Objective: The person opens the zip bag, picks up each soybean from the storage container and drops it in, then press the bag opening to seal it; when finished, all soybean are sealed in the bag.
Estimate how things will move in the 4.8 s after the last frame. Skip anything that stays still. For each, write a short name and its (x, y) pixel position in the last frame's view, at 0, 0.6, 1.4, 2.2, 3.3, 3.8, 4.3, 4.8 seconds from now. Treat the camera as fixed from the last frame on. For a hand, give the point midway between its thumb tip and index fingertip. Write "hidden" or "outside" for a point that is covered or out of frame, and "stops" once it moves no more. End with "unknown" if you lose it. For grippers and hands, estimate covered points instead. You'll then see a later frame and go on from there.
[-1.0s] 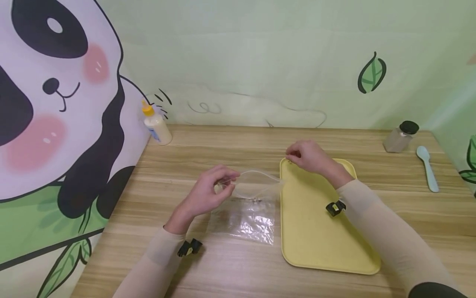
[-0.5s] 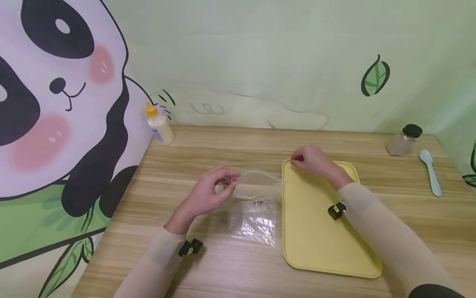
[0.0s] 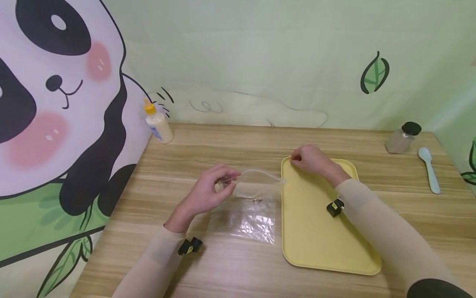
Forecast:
soybean: hidden hidden hidden hidden (292, 157) (287, 158) (282, 160) (277, 165)
right hand: (284, 161) (285, 161) (286, 162) (287, 161) (286, 158) (281, 158) (279, 162) (274, 166)

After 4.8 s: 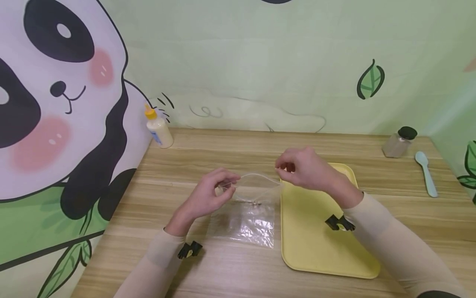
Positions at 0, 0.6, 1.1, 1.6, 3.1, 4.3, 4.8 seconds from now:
soybean: (276, 169) (268, 177) hidden hidden hidden hidden hidden
right hand: (273, 169) (264, 177) (262, 177) (264, 173) (279, 160) (282, 165) (283, 166)

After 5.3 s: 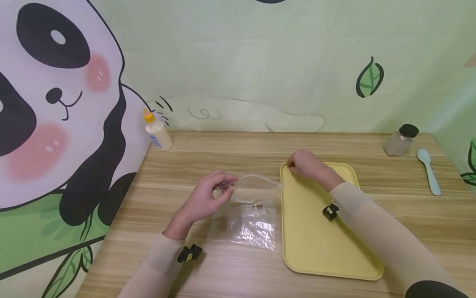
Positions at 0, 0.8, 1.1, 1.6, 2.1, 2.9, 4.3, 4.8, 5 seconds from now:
soybean: hidden hidden (290, 164) (288, 161) (286, 159) (277, 161) hidden hidden hidden
right hand: (283, 166) (285, 164) (284, 164) (283, 162) (280, 160) (272, 161) (261, 175) (266, 173) (269, 171)

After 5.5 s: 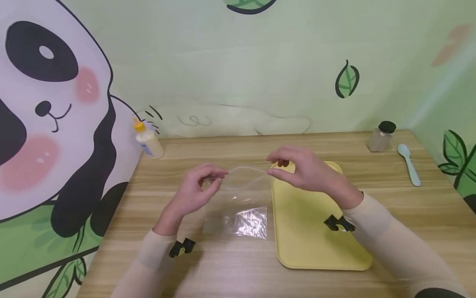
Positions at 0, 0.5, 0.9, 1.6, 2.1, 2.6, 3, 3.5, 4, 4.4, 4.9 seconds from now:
clear plastic zip bag: (239, 204) (243, 191) (246, 183) (254, 176) (254, 175) (257, 176) (257, 176) (257, 180) (257, 179) (259, 179) (262, 174)
left hand: (223, 176) (225, 167) (231, 160) (236, 151) (232, 150) (229, 149) (234, 141) (269, 148) (271, 151) (267, 150) (239, 148)
right hand: (264, 167) (273, 162) (277, 158) (286, 151) (289, 146) (291, 145) (290, 147) (286, 150) (285, 152) (288, 148) (295, 147)

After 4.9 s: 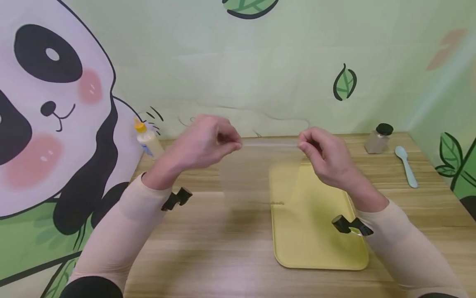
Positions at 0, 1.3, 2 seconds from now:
clear plastic zip bag: (260, 174) (227, 237) hidden
left hand: (238, 148) (179, 215) unknown
right hand: (293, 148) (274, 208) unknown

